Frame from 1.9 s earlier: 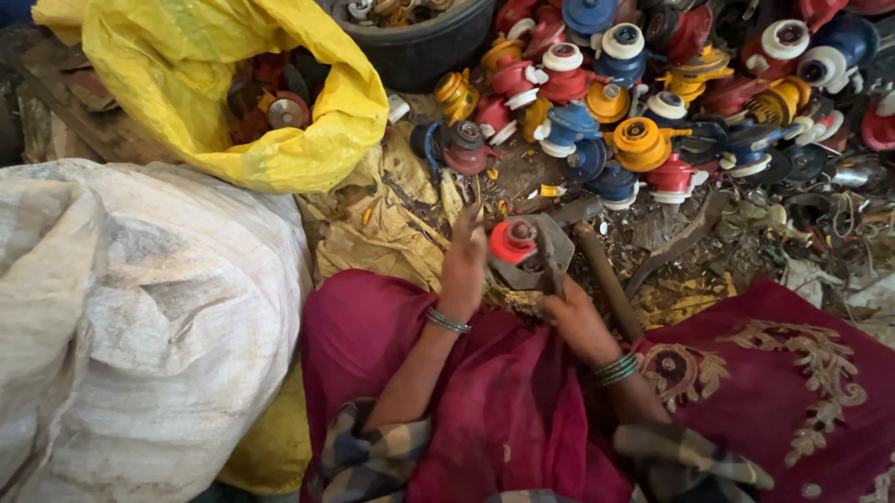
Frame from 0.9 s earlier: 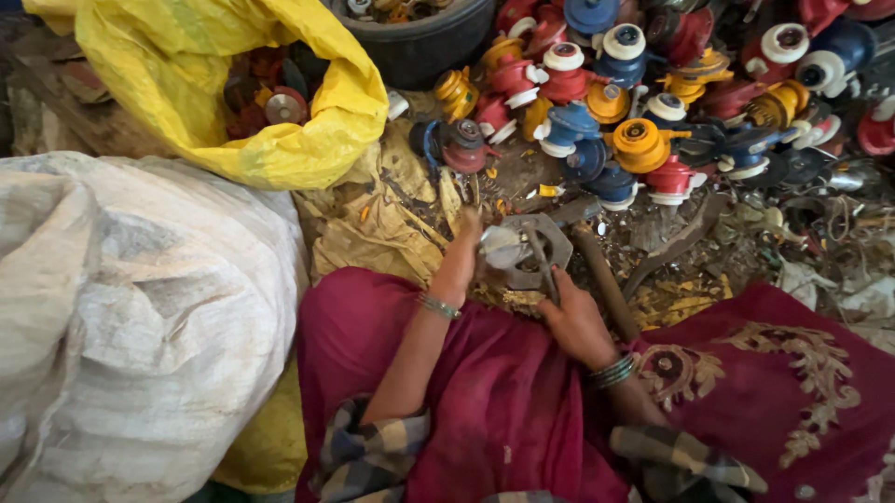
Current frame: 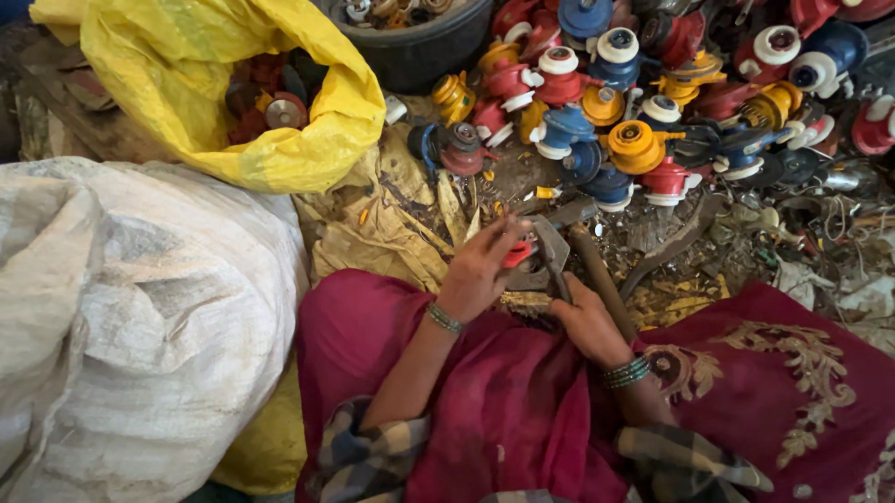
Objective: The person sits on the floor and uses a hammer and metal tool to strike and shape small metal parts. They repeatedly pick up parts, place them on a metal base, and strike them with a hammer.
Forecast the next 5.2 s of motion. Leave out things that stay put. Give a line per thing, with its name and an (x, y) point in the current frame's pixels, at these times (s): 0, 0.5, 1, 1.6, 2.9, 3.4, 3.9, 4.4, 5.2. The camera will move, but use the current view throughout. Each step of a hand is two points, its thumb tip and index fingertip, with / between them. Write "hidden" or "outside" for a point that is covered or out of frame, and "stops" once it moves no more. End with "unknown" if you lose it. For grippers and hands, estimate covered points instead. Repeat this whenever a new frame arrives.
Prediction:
red and silver gas regulator body: (517, 253) (506, 255) (484, 251) (506, 249) (536, 203) (530, 223) (543, 216) (544, 221) (543, 203)
metal pliers: (555, 268) (550, 272) (561, 256) (559, 260) (574, 227) (563, 244) (586, 241) (571, 243) (571, 236)
left hand: (514, 272)/(519, 226) (499, 241)/(507, 237) (479, 234)/(506, 250) (490, 240)/(509, 243) (517, 177)/(537, 200) (508, 195)/(517, 228) (560, 227)/(562, 181) (558, 217)/(547, 191) (550, 197)/(543, 184)
right hand: (552, 302)/(547, 284) (544, 303)/(546, 277) (558, 300)/(556, 292) (551, 282)/(537, 271) (561, 250)/(562, 221) (557, 270)/(559, 260) (586, 276)/(579, 270) (565, 276)/(564, 276) (571, 273)/(562, 241)

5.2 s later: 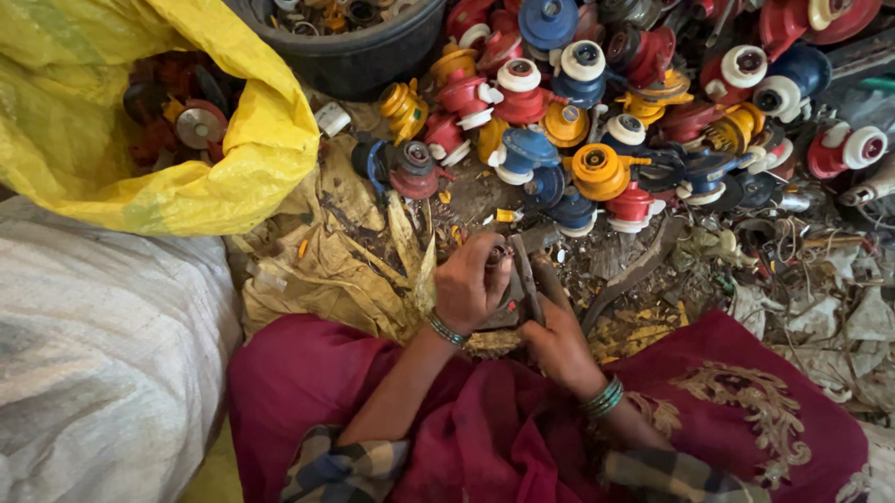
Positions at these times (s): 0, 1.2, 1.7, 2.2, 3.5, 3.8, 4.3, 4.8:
red and silver gas regulator body: (498, 260) (497, 256) (495, 254) (494, 255) (506, 247) (498, 247) (586, 215) (619, 255)
metal pliers: (527, 282) (540, 272) (534, 272) (532, 274) (549, 269) (538, 270) (561, 286) (558, 328)
left hand: (506, 254)/(498, 237) (504, 253)/(491, 216) (482, 235)/(491, 225) (494, 240)/(500, 233) (515, 264)/(496, 221) (490, 235)/(493, 220) (526, 279)/(544, 291) (534, 331)/(558, 365)
right hand: (527, 325)/(518, 287) (533, 313)/(535, 283) (531, 310)/(536, 288) (533, 312)/(538, 289) (545, 304)/(549, 289) (540, 310)/(543, 285) (551, 287)/(540, 285) (578, 304)/(537, 309)

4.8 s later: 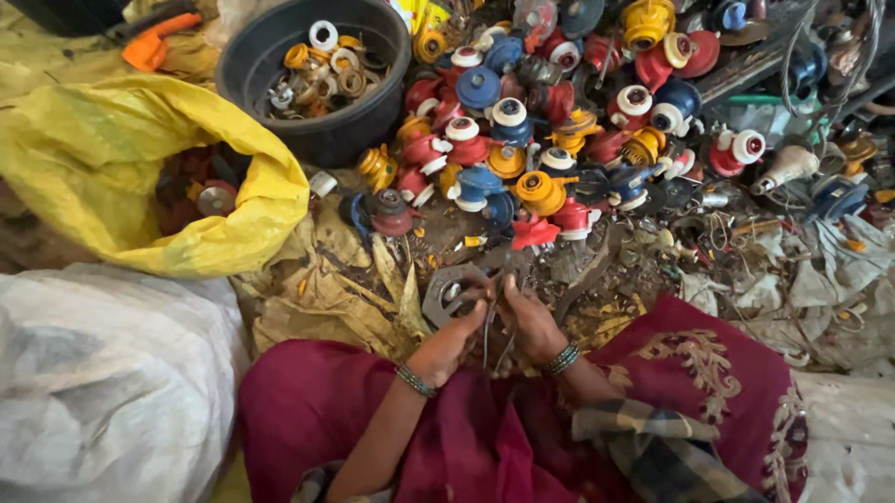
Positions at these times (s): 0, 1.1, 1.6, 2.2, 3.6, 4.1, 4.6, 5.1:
red and silver gas regulator body: (534, 233) hidden hidden (531, 293) (517, 300) (450, 240) (448, 263) (440, 294)
metal pliers: (501, 300) (436, 294) (445, 295) (487, 316) (484, 308) (410, 258) (415, 280) (413, 298)
long curved metal blade: (585, 279) (585, 279) (585, 279) (585, 279) (585, 279) (585, 279) (585, 266) (596, 253)
left hand: (482, 306)/(509, 335) (442, 325)/(436, 298) (442, 324)/(446, 303) (478, 358)/(477, 329) (485, 347)/(473, 342) (392, 294)/(379, 279) (380, 265)/(377, 261) (362, 278)/(364, 273)
right hand: (510, 276)/(481, 287) (616, 274)/(632, 267) (592, 286)/(613, 272) (536, 297)/(539, 266) (518, 303)/(524, 273) (555, 294)/(571, 286) (554, 295)/(579, 298) (571, 272)/(584, 276)

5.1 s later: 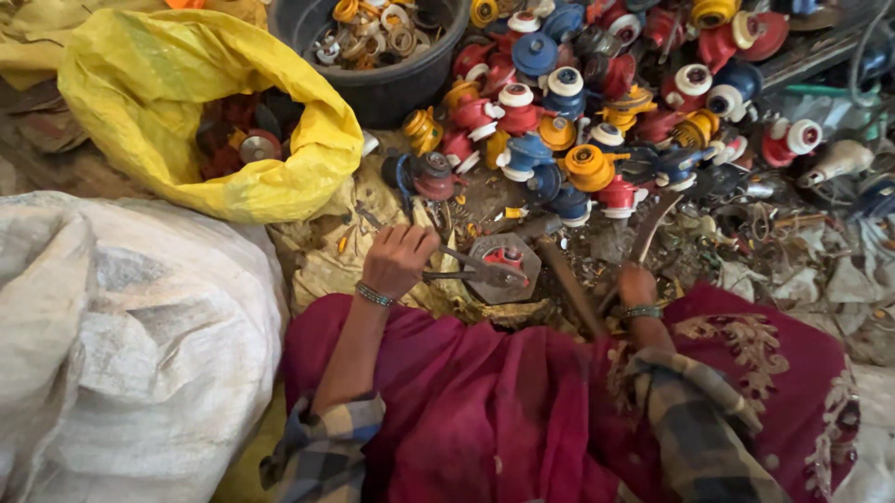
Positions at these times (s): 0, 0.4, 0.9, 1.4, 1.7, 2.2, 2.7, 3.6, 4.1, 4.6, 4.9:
red and silver gas regulator body: (505, 263) (491, 251) (476, 258) (476, 258) (401, 266) (401, 266) (407, 271) (415, 278) (523, 256) (545, 261) (531, 257)
metal pliers: (468, 268) (455, 257) (453, 264) (450, 259) (401, 204) (416, 231) (449, 252) (443, 275) stops
long curved metal blade: (643, 245) (655, 170) (517, 255) (546, 280) (579, 201) (623, 231) (631, 246) (622, 250) (623, 239) stops
left hand: (427, 241)/(429, 237) (416, 239)/(420, 232) (427, 239)/(421, 238) (417, 233)/(417, 227) (385, 227)/(374, 222) (413, 243)/(404, 254) (440, 266)/(428, 285) (406, 277)/(399, 266) (499, 255)/(509, 259) (527, 272)/(530, 268) (522, 267)/(521, 261)
right hand: (616, 261)/(627, 268) (653, 246)/(654, 247) (576, 296)/(581, 283) (575, 300)/(581, 288) (602, 254)/(614, 256) (627, 254)/(629, 268) (617, 279)/(622, 276) (585, 280)/(593, 265) (543, 275)/(536, 250) (554, 275)/(546, 268) (559, 270)/(548, 266)

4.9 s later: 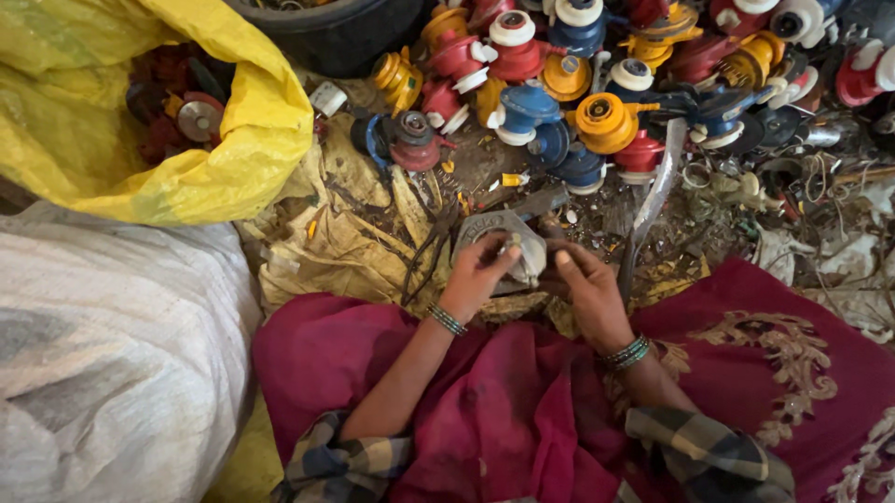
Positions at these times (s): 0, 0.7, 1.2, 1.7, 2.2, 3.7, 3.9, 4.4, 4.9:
red and silver gas regulator body: (523, 257) (521, 248) (523, 271) (524, 279) (522, 280) (510, 256) (490, 256) (455, 240) (455, 245)
left hand: (517, 252)/(517, 241) (518, 257)/(511, 224) (511, 249)/(529, 244) (516, 251)/(535, 275) (510, 248)/(526, 290) (490, 239)/(507, 240) (483, 227)/(494, 231) (447, 216)/(452, 219) (447, 221)/(445, 226)
right hand: (561, 260)/(548, 250) (551, 265)/(549, 258) (556, 264)/(545, 259) (544, 269)/(543, 256) (546, 269)/(541, 252) (544, 271)/(537, 255) (529, 287)/(517, 263) (514, 312)/(511, 289) (511, 315)/(507, 295)

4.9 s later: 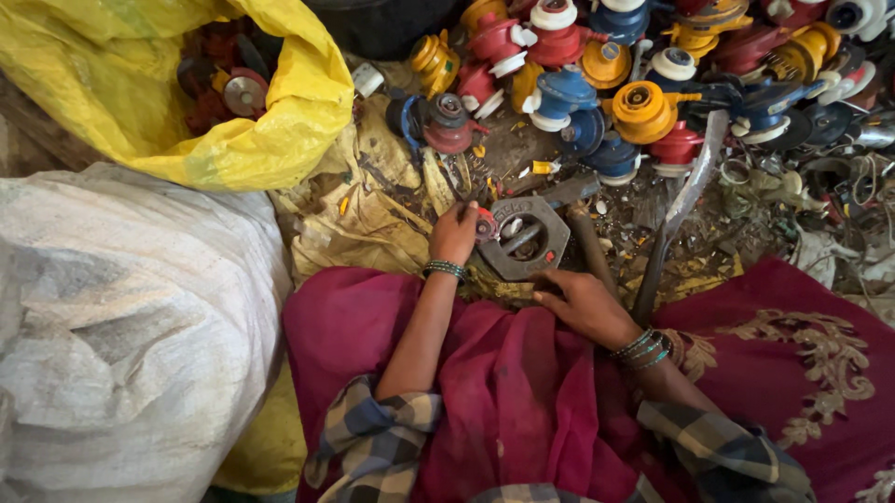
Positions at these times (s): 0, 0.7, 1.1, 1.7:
left hand: (474, 203)/(471, 209) (475, 208)/(468, 217) (471, 207)/(464, 217) (456, 195)/(457, 215)
right hand: (534, 297)/(531, 277) (536, 296)/(533, 275) (534, 298)/(533, 275) (521, 293)/(517, 251)

